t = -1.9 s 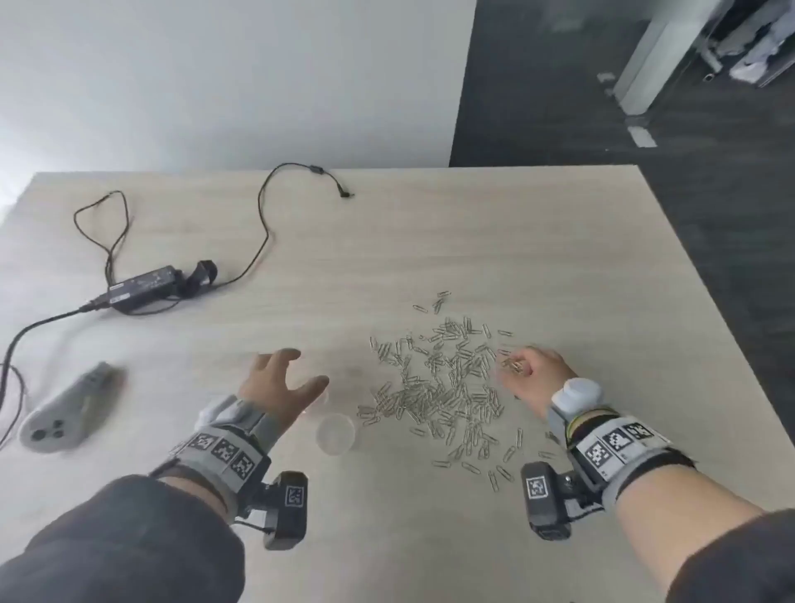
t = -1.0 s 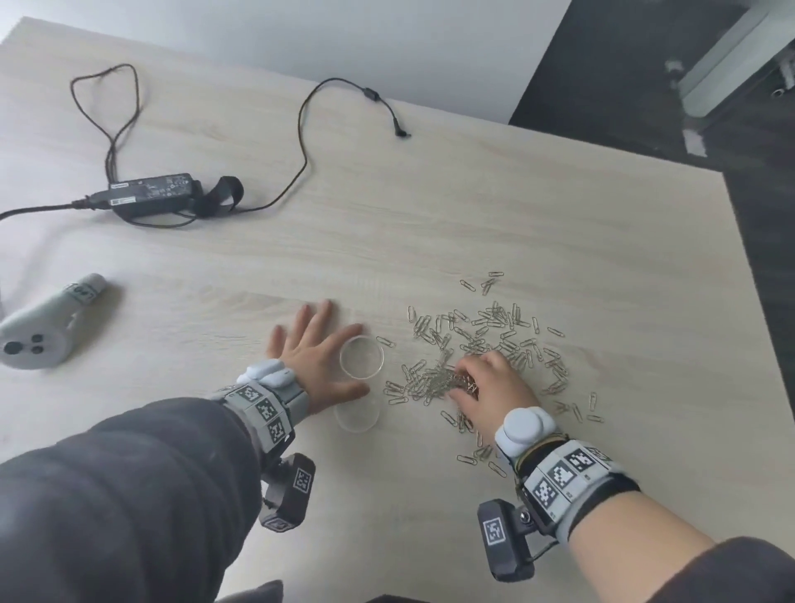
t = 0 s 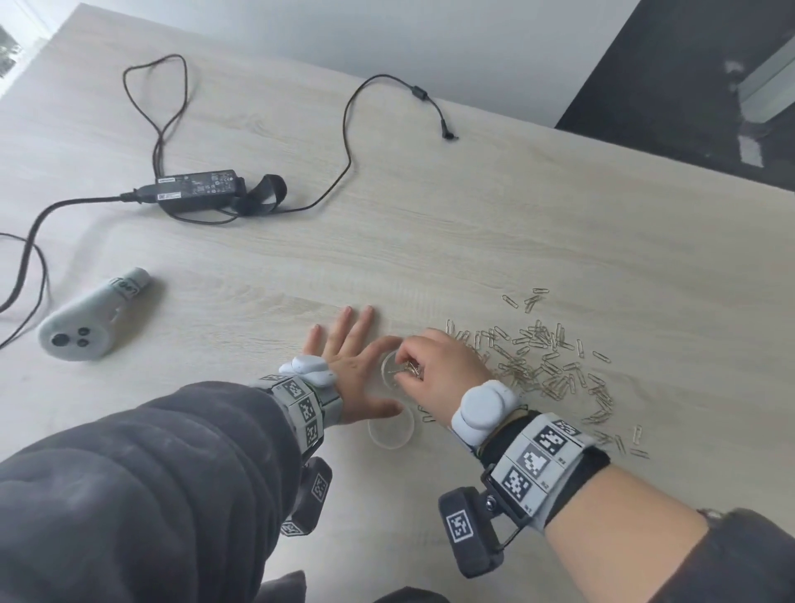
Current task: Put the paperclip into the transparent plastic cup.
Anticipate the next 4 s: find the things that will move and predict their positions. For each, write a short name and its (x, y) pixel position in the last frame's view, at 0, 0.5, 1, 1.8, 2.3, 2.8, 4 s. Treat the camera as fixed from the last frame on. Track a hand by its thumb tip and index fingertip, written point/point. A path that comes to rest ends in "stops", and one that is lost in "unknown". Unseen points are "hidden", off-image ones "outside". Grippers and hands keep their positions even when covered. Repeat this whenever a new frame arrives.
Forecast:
transparent plastic cup: (397, 372) (397, 372) (397, 372) (411, 362) (506, 430) (535, 465) (461, 420)
bunch of metal paperclips: (528, 367) (495, 389) (493, 402) (565, 463) (723, 560) (723, 560) (592, 486)
left hand: (401, 409)/(402, 336) (402, 404)/(402, 339) (403, 407)/(402, 338) (429, 387)/(416, 332) (522, 467)/(523, 393) (554, 498)/(545, 429) (482, 447)/(460, 385)
right hand: (400, 372)/(398, 363) (486, 359)/(515, 315) (441, 421)/(461, 337) (541, 433)/(533, 419) (548, 440)/(545, 427) (546, 464)/(529, 445) (555, 473)/(543, 444)

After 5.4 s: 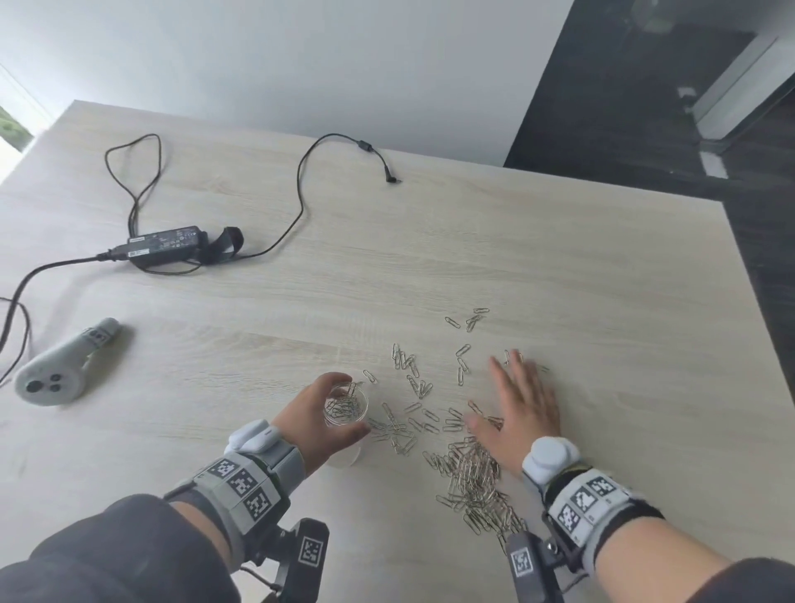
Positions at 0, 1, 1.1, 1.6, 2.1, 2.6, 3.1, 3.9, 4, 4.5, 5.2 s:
transparent plastic cup: (347, 407) (329, 409) (334, 412) (385, 453) (432, 484) (423, 468) (346, 438) (336, 444) (342, 448) (376, 474) (334, 431)
bunch of metal paperclips: (470, 463) (452, 460) (456, 462) (491, 495) (487, 512) (487, 512) (485, 485) (444, 449) (442, 449) (465, 440) (441, 451)
left hand: (370, 426)/(351, 377) (350, 430)/(332, 382) (356, 434)/(338, 386) (407, 486)/(396, 420) (458, 526)/(451, 457) (443, 501)/(436, 430) (370, 462)/(353, 409) (356, 473)/(343, 415) (360, 477)/(349, 417) (394, 506)/(393, 450) (358, 457)/(344, 401)
right hand: (465, 414)/(495, 356) (455, 480)/(441, 424) (462, 466)/(449, 432) (497, 443)/(492, 437) (445, 471)/(432, 470) (460, 461)/(453, 448) (497, 527)/(497, 478) (479, 464)/(474, 461) (479, 461)/(474, 458) (389, 467)/(377, 463) (465, 466)/(485, 410)

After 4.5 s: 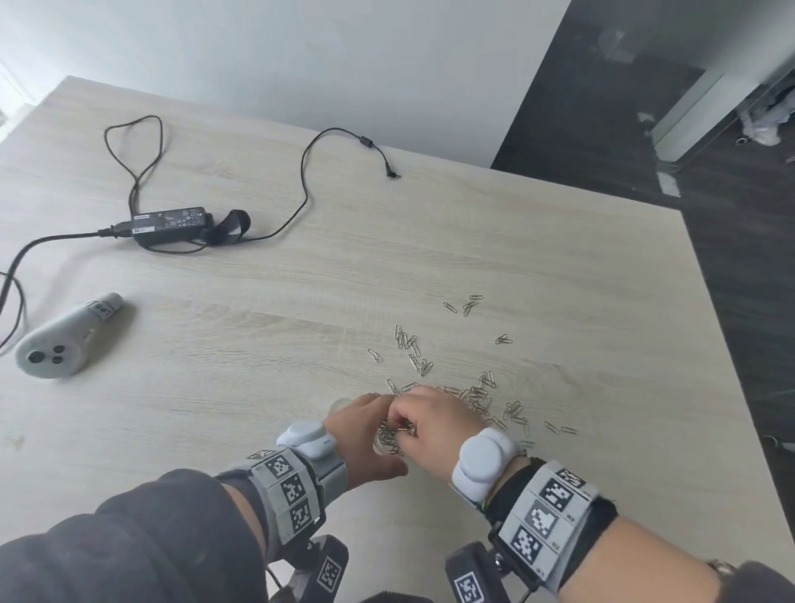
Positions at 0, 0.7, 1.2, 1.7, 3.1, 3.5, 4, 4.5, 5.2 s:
transparent plastic cup: (388, 439) (346, 401) (342, 381) (349, 369) (363, 360) (362, 361) (355, 361) (336, 384) (419, 431)
bunch of metal paperclips: (472, 404) (445, 420) (441, 422) (446, 423) (440, 420) (428, 420) (438, 436) (432, 418) (464, 433)
left hand: (407, 466)/(402, 418) (370, 424)/(355, 374) (365, 404)/(347, 359) (373, 394)/(357, 349) (381, 387)/(376, 343) (380, 387)/(374, 344) (374, 388)/(367, 346) (358, 409)/(349, 369) (436, 468)/(434, 399)
right hand: (402, 430)/(391, 427) (467, 433)/(483, 385) (453, 419)/(452, 396) (476, 381)/(480, 354) (420, 403)/(420, 347) (387, 371)/(378, 325) (392, 400)/(386, 348) (412, 460)/(401, 402) (428, 421)/(428, 416)

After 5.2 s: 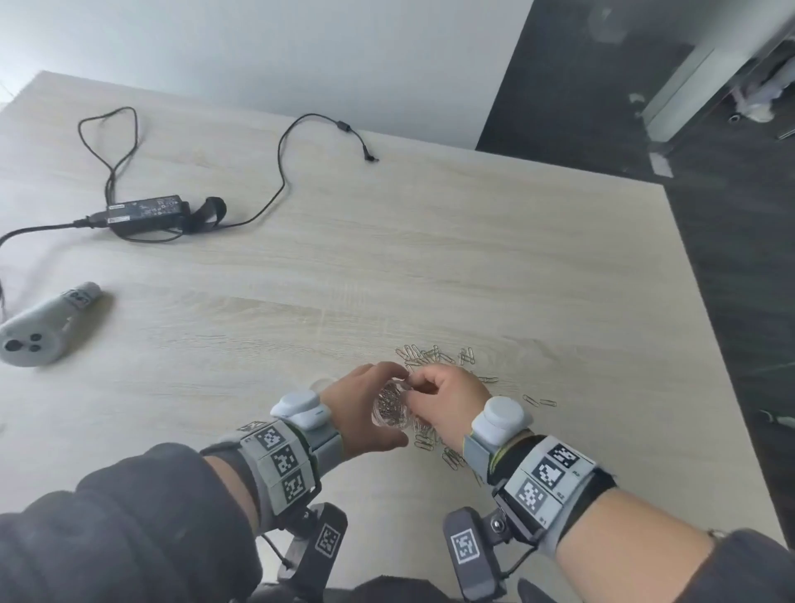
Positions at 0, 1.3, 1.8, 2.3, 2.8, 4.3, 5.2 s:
transparent plastic cup: (393, 404) (358, 391) (353, 394) (357, 399) (371, 400) (325, 388) (306, 398)
bunch of metal paperclips: (437, 404) (432, 398) (421, 392) (429, 399) (436, 401) (416, 398) (420, 379)
left hand: (409, 438)/(408, 373) (382, 415)/(364, 370) (376, 418)/(359, 370) (379, 426)/(364, 376) (393, 429)/(380, 380) (349, 414)/(335, 362) (325, 419)/(317, 372)
right hand: (401, 394)/(401, 389) (436, 439)/(470, 376) (420, 423)/(415, 383) (445, 402)/(439, 397) (441, 398)/(435, 391) (423, 404)/(417, 377) (355, 416)/(356, 416)

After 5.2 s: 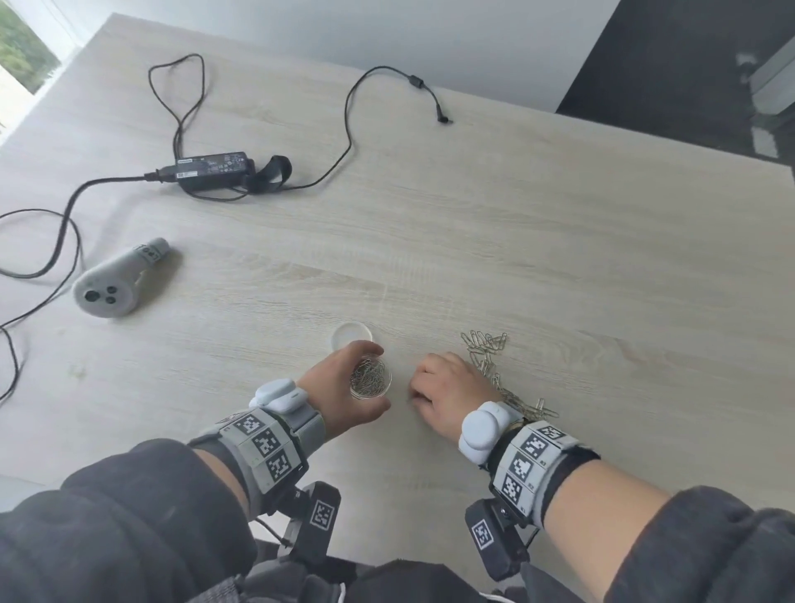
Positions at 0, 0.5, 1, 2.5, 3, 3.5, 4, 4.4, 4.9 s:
transparent plastic cup: (369, 378) (384, 375) (387, 372) (412, 380) (430, 388) (452, 398) (467, 419) (453, 394) (468, 401)
bunch of metal paperclips: (487, 369) (492, 397) (492, 407) (478, 407) (512, 434) (526, 438) (489, 406) (534, 444) (537, 440)
left hand: (389, 403)/(380, 351) (402, 400)/(394, 350) (408, 395)/(398, 347) (433, 408)/(420, 357) (452, 418)/(439, 367) (471, 431)/(465, 376) (485, 446)/(482, 402) (474, 425)/(463, 371) (487, 430)/(480, 377)
right hand: (415, 400)/(415, 399) (473, 356)/(474, 323) (489, 382)/(482, 359) (477, 442)/(454, 408) (519, 415)/(501, 415) (522, 405)/(513, 403) (482, 410)/(471, 405) (528, 390)/(520, 384) (536, 439)/(530, 394)

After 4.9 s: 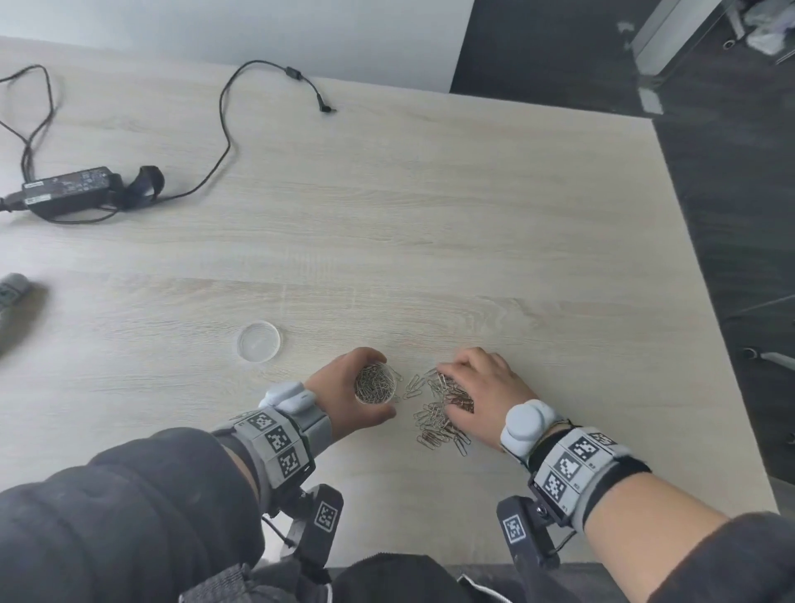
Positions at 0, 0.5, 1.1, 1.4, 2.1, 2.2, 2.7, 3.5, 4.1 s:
transparent plastic cup: (375, 384) (394, 390) (393, 390) (389, 392) (395, 385) (394, 382) (384, 387) (360, 388) (357, 393)
bunch of metal paperclips: (443, 408) (440, 411) (448, 406) (406, 390) (453, 412) (453, 412) (453, 412) (429, 409) (421, 403)
left hand: (395, 409)/(385, 359) (417, 419)/(406, 367) (414, 417)/(405, 366) (415, 419)/(404, 384) (418, 416)/(407, 368) (417, 414)/(406, 367) (404, 419)/(395, 369) (379, 417)/(371, 366) (375, 424)/(369, 370)
right hand: (446, 407)/(438, 366) (444, 420)/(439, 399) (437, 383)/(431, 380) (398, 397)/(389, 390) (523, 408)/(523, 399) (528, 440)/(539, 426) (479, 433)/(481, 434) (420, 460)/(441, 384) (446, 413)/(444, 409)

